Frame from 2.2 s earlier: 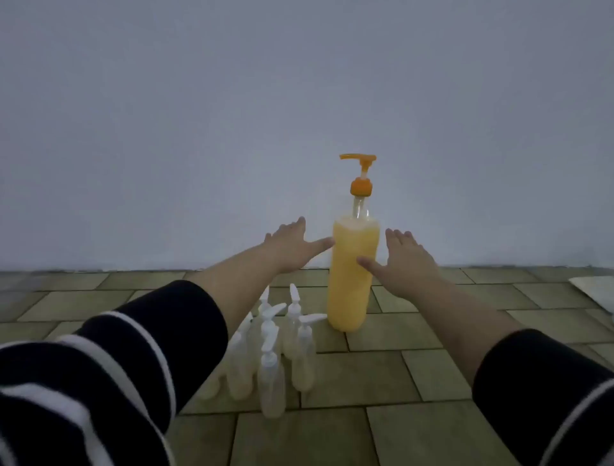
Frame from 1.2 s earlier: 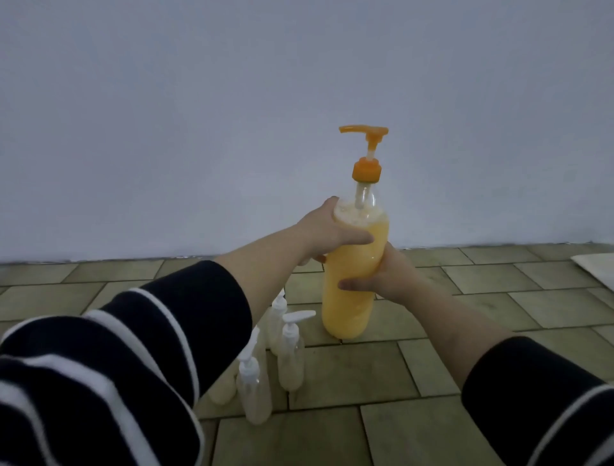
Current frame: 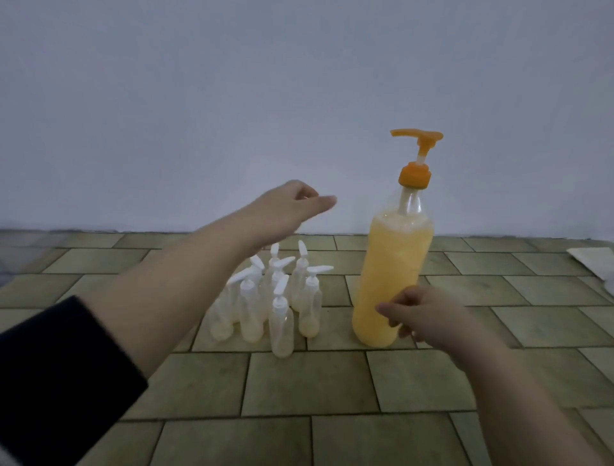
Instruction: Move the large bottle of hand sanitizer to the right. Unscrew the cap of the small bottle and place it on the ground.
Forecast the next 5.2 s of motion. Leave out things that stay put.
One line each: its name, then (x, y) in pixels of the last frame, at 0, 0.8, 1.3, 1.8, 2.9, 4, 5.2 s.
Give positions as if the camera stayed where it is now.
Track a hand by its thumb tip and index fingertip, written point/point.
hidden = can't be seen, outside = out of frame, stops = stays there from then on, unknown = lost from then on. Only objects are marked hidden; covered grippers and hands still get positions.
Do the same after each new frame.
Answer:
small clear bottle: (310, 311) (315, 277) (311, 257) (313, 259) (338, 306) (328, 312) (328, 312)
small clear bottle: (281, 331) (281, 331) (281, 331) (281, 331) (281, 331) (279, 325) (289, 307)
white pump cap: (313, 277) (333, 230) (318, 190) (323, 196) (459, 319) hidden (380, 385)
white pump cap: (280, 294) (280, 294) (280, 294) (280, 294) (280, 294) (277, 294) (296, 263)
left hand: (340, 195)/(323, 197) (262, 267)/(249, 246) (327, 266)/(327, 259) (333, 266)/(330, 261) (349, 312)/(338, 298) (296, 327)/(274, 314) (310, 315)/(302, 311)
right hand: (376, 310)/(384, 317) (314, 235)/(322, 246) (338, 196)/(342, 176) (337, 207)/(363, 171) (440, 335)/(464, 313) (317, 322)/(322, 302) (300, 276)/(318, 232)

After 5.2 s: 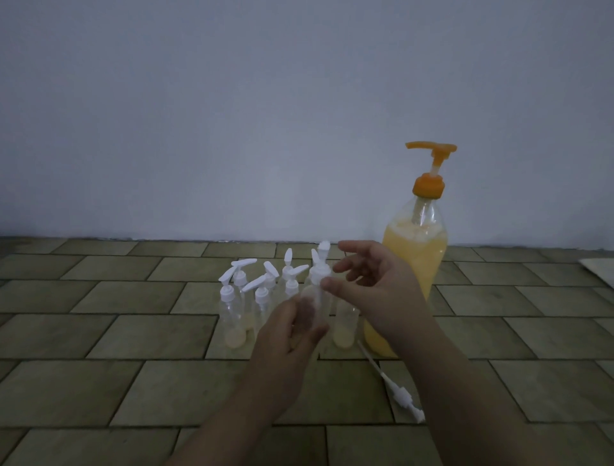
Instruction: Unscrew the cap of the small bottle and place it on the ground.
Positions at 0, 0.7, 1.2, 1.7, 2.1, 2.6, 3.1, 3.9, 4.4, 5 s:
small clear bottle: (309, 312) (309, 341) (321, 339) stops
small clear bottle: (263, 316) (263, 316) (263, 316) (264, 318) (265, 318) (283, 306) (295, 310) (277, 320) (284, 340) (284, 340)
white pump cap: (319, 269) (465, 319) (421, 392) (417, 388) hidden hidden hidden (412, 394) stops
white pump cap: (260, 289) (260, 289) (260, 289) (262, 290) (264, 287) (304, 267) (315, 266) (445, 241) (448, 389) (452, 388)
left hand: (330, 321)/(320, 318) (323, 338)/(308, 322) (334, 349)/(311, 319) (282, 318)/(253, 300) (283, 312)/(261, 296) (306, 313)/(288, 282) (317, 320)/(305, 285) (290, 323)/(273, 298) (299, 339)/(278, 313) (249, 309)/(228, 301)
right hand: (320, 282)/(336, 240) (452, 332)/(467, 316) (405, 406)/(412, 390) (409, 367)/(403, 365) (364, 341)/(366, 334) (291, 276)/(292, 265) (301, 287)/(324, 233) (431, 235)/(448, 222) (430, 397)/(430, 398) (434, 393)/(441, 394)

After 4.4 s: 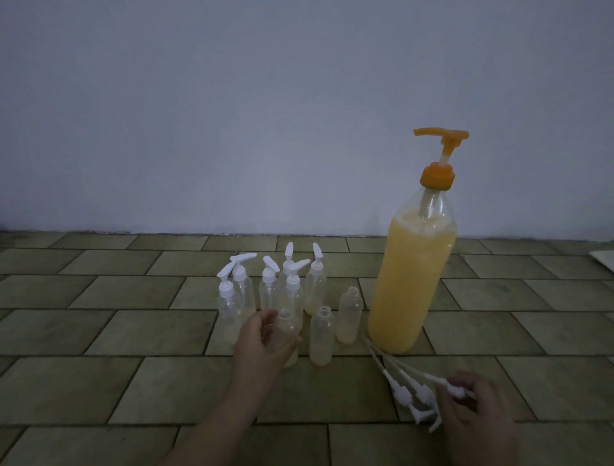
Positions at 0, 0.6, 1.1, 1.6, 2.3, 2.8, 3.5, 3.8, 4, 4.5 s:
small clear bottle: (230, 318) (229, 317) (256, 281) (290, 298) (233, 309) (241, 347) stops
small clear bottle: (245, 298) (245, 298) (245, 298) (245, 298) (245, 298) (245, 298) (243, 299) (217, 260) (260, 264) (292, 306)
white pump cap: (455, 389) (460, 388) (460, 408) stops
white pump cap: (225, 282) (226, 282) (279, 235) (326, 253) (469, 254) (431, 389) (426, 388) hidden hidden hidden
white pump cap: (240, 267) (240, 267) (240, 267) (240, 267) (240, 267) (240, 267) (241, 268) (212, 207) (277, 211) (308, 245)
left hand: (300, 336)/(279, 309) (249, 305)/(227, 297) (282, 280)/(264, 252) (317, 302)/(311, 267) (250, 300)/(239, 276) (256, 340)/(242, 316) (256, 296)/(244, 278) (236, 241)/(229, 236) (288, 270)/(260, 237) (322, 311)/(320, 284)
right hand: (436, 396)/(436, 397) (440, 393)/(446, 392) (297, 259)/(313, 237) (287, 261)/(326, 199) (457, 259)/(482, 226) (415, 389)/(439, 385) (403, 369)/(418, 373) (377, 333)/(381, 326) (311, 245)/(314, 231) (320, 246)/(330, 205)

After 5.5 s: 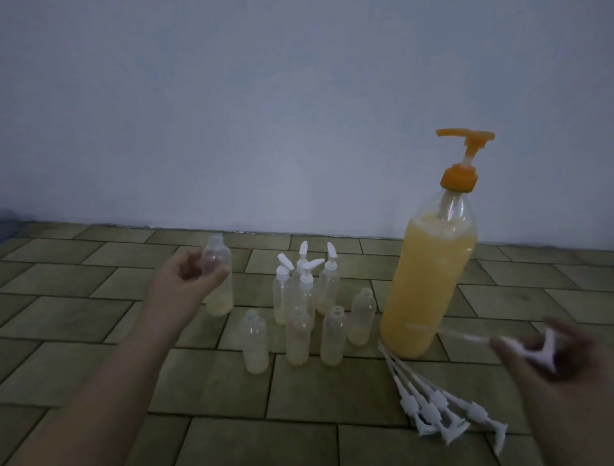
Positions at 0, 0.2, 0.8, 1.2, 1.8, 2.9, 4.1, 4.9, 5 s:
small clear bottle: (217, 276) (238, 304) (244, 310) stops
small clear bottle: (282, 300) (282, 300) (282, 300) (283, 299) (290, 238) (328, 292) (284, 298) (292, 303) (292, 303)
white pump cap: (513, 347) (466, 393) (446, 399) (472, 404) hidden hidden hidden hidden hidden
white pump cap: (283, 267) (283, 267) (283, 267) (283, 268) (278, 190) (363, 250) (448, 391) (448, 382) (449, 381)
left hand: (227, 270)/(217, 252) (243, 310)/(237, 288) (247, 249)/(244, 238) (286, 298)/(282, 282) (295, 229)/(287, 223) (340, 298)/(350, 271) (282, 297)/(286, 279) (316, 303)/(303, 287) (312, 301)/(301, 287)
right hand: (492, 344)/(526, 323) (445, 388)/(471, 374) (433, 391)/(440, 381) (459, 380)/(456, 384) (420, 296)/(429, 283) (346, 267)/(365, 199) (452, 386)/(449, 379) (453, 388)/(457, 384) (455, 389)/(457, 384)

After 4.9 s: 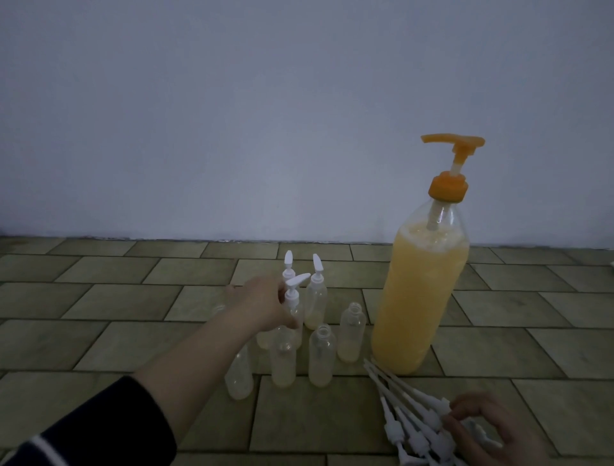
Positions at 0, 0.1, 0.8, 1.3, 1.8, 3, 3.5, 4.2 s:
small clear bottle: (292, 320) (291, 320) (302, 266) (304, 300) (311, 298) (303, 323) stops
small clear bottle: hidden hidden hidden hidden hidden hidden (288, 306) (273, 235)
white pump cap: (293, 290) (291, 290) (307, 200) (329, 223) (372, 228) (449, 439) (450, 426) hidden
white pump cap: (289, 266) (289, 266) (289, 266) (289, 266) (289, 266) (289, 266) (287, 273) (241, 206)
left hand: (302, 320)/(287, 303) (298, 318)/(286, 302) (318, 253)/(306, 230) (305, 276)/(327, 271) (334, 297)/(336, 262) (315, 317)/(315, 292) (284, 299)/(280, 275) (265, 224)/(264, 217)
right hand: (448, 414)/(452, 410) (450, 415)/(452, 409) (368, 245)/(350, 216) (343, 231)/(348, 197) (356, 236)/(358, 183) (456, 441)/(457, 425) (446, 423)/(456, 425) (465, 394)/(468, 387)

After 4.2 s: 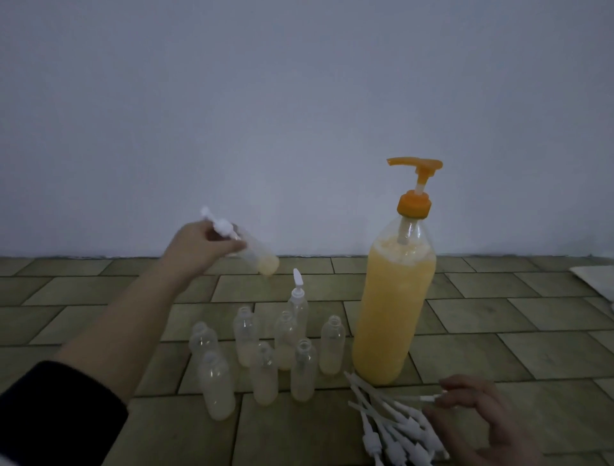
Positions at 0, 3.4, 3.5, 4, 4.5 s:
small clear bottle: (253, 251) (260, 317) stops
small clear bottle: (298, 317) hidden hidden (260, 272) (281, 346)
white pump cap: (297, 285) hidden hidden (206, 217) (299, 287)

